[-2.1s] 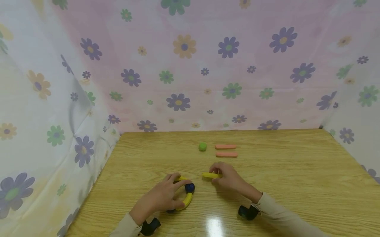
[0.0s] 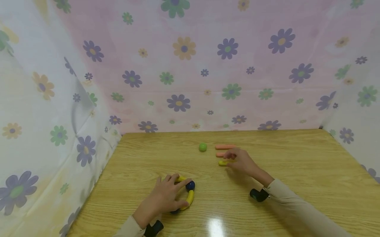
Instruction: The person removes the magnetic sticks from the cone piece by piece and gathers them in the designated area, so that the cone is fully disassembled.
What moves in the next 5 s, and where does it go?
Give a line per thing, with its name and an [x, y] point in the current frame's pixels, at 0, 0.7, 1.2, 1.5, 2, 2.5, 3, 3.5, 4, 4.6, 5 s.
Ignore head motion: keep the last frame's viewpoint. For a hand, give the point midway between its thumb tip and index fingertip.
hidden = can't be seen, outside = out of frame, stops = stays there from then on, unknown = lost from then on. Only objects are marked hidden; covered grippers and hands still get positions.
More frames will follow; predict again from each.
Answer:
curved yellow magnetic stick: [190, 198] [196, 200] [201, 196] [201, 194] [206, 194] [213, 191] [220, 196] [222, 201] [223, 202] [226, 206] [226, 207]
dark blue magnetic ball: [176, 211] [190, 215] [205, 212] [207, 209] [206, 207] [211, 204] [213, 206] [214, 211] [213, 210] stops
curved pink magnetic stick: hidden [176, 219] [192, 223] [195, 222] [194, 220] [199, 216] [200, 215] [203, 218] [206, 218] hidden hidden
green magnetic ball: hidden hidden [177, 215] [179, 216] [179, 215] [183, 211] [186, 206] hidden hidden hidden hidden
curved yellow magnetic stick: [180, 179] [180, 191] [179, 199] [178, 202] [177, 201] [175, 200] [174, 201] [173, 192] [172, 197] stops
dark blue magnetic ball: [190, 186] [188, 187] [189, 188] [189, 188] [185, 187] [177, 184] [172, 184] [176, 182] [172, 183] stops
left hand: [195, 192] [192, 187] [192, 191] [193, 191] [189, 190] [184, 186] [179, 186] [208, 207] [216, 212] stops
right hand: [229, 163] [209, 184] [200, 194] [199, 193] [204, 189] [210, 188] [218, 189] [226, 203] [225, 206] [228, 210] [228, 212]

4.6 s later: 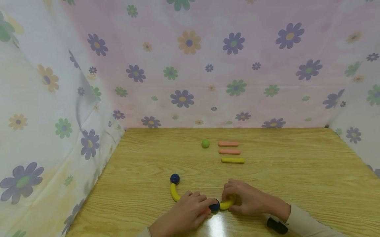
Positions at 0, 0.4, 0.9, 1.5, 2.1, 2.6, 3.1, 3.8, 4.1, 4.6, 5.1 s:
curved yellow magnetic stick: [228, 203] [229, 204] [230, 202] [243, 193] [255, 173] [260, 155] [258, 147] [255, 145] [256, 145] [257, 146] [259, 146]
right hand: [230, 207] [230, 209] [232, 205] [242, 196] [255, 175] [260, 157] [260, 148] [258, 145] [260, 146] [261, 145] [251, 155]

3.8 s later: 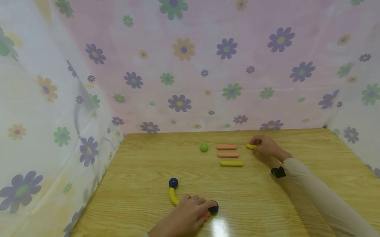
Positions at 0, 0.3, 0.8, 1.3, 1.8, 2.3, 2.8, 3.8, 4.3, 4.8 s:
dark blue magnetic ball: [213, 207] [213, 208] [213, 208] [213, 205] [212, 204] [212, 204] [212, 202] [217, 189] [215, 180] [211, 171]
curved pink magnetic stick: [207, 214] [207, 214] [206, 214] [206, 211] [203, 213] stops
left hand: [217, 212] [217, 212] [217, 213] [217, 210] [212, 208] [198, 213] stops
right hand: [256, 147] [257, 148] [259, 147] [249, 158] [235, 179] [221, 198] [214, 206] [219, 191] [217, 182] [212, 173]

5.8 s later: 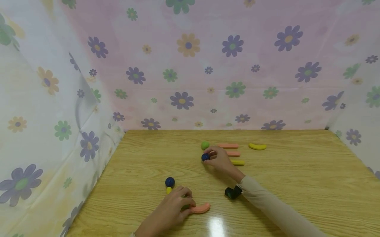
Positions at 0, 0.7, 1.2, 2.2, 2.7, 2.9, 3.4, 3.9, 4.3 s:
dark blue magnetic ball: [170, 182] [170, 182] [170, 182] [170, 182] [167, 186] [166, 188] [166, 189] [165, 191] [164, 192]
right hand: [207, 159] [206, 156] [207, 155] [211, 155] [213, 165] [212, 175] [205, 201] [205, 208] [202, 206]

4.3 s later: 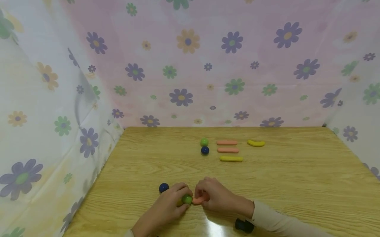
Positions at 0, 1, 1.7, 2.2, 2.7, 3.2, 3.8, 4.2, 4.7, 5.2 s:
curved pink magnetic stick: [200, 199] [202, 199] [204, 198] [219, 190] [236, 179] [254, 167] [262, 154] [260, 153] stops
right hand: [202, 201] [204, 202] [206, 202] [217, 192] [234, 180] [253, 167] [261, 154] [259, 153] stops

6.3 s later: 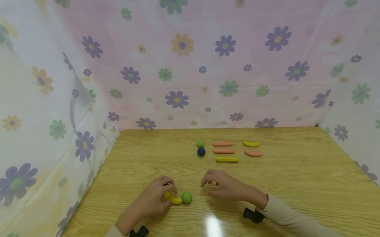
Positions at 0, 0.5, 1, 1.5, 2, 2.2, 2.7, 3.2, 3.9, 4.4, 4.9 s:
green magnetic ball: [186, 197] [190, 193] [191, 191] [202, 173] [204, 163] stops
curved yellow magnetic stick: [173, 199] [179, 199] [181, 200] [182, 199] [182, 199] [182, 199] [182, 199] [182, 199] [183, 198] [182, 203] [193, 199]
dark blue magnetic ball: hidden hidden hidden [168, 198] [168, 198] [168, 198] [168, 198] [167, 199] [167, 198] [168, 198] [179, 199]
left hand: [178, 199] [178, 203] [181, 203] [182, 203] [182, 203] [182, 203] [182, 203] [182, 203] [181, 202] [177, 204] [187, 202]
right hand: [208, 191] [193, 197] [193, 195] [202, 177] [204, 165] [203, 164] [203, 164] [203, 163] [207, 162] [204, 171] [199, 201]

